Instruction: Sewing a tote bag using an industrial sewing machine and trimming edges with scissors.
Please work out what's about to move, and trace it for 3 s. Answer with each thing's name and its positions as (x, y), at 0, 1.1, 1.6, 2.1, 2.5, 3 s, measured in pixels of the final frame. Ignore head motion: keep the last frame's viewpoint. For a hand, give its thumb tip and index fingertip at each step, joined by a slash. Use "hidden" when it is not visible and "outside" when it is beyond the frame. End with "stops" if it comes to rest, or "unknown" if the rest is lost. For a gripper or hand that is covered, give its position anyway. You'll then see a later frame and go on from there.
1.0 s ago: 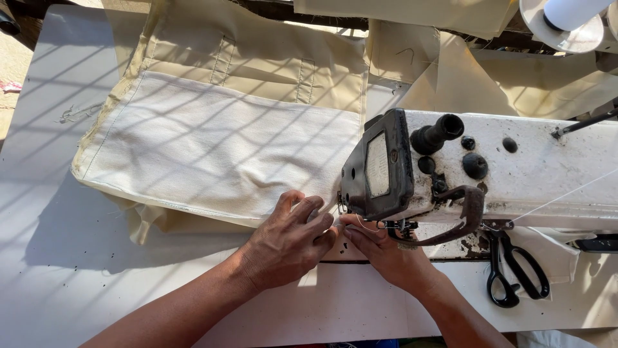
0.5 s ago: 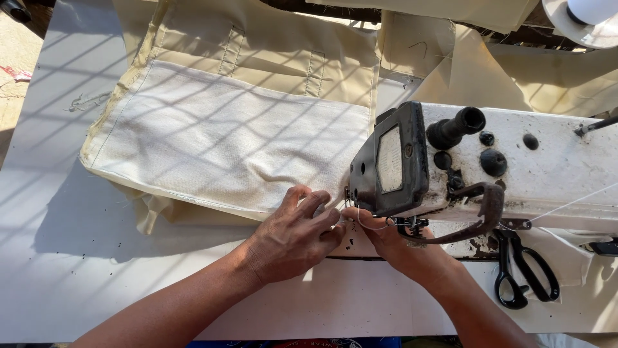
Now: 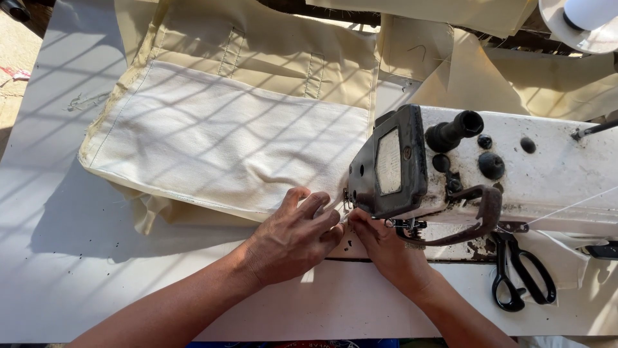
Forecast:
beige tote bag with white pocket panel: (239, 114) (240, 113) (237, 116) (230, 120) (225, 127) (225, 125)
left hand: (330, 224)/(336, 227) (333, 216)/(332, 221) (331, 217)/(333, 223) (337, 225)/(334, 224) (343, 217)/(337, 221) (342, 217)/(334, 223)
right hand: (352, 222)/(351, 212) (352, 248)/(347, 224) (350, 244)/(343, 222) (356, 237)/(346, 208) (352, 233)/(350, 217) (354, 237)/(348, 215)

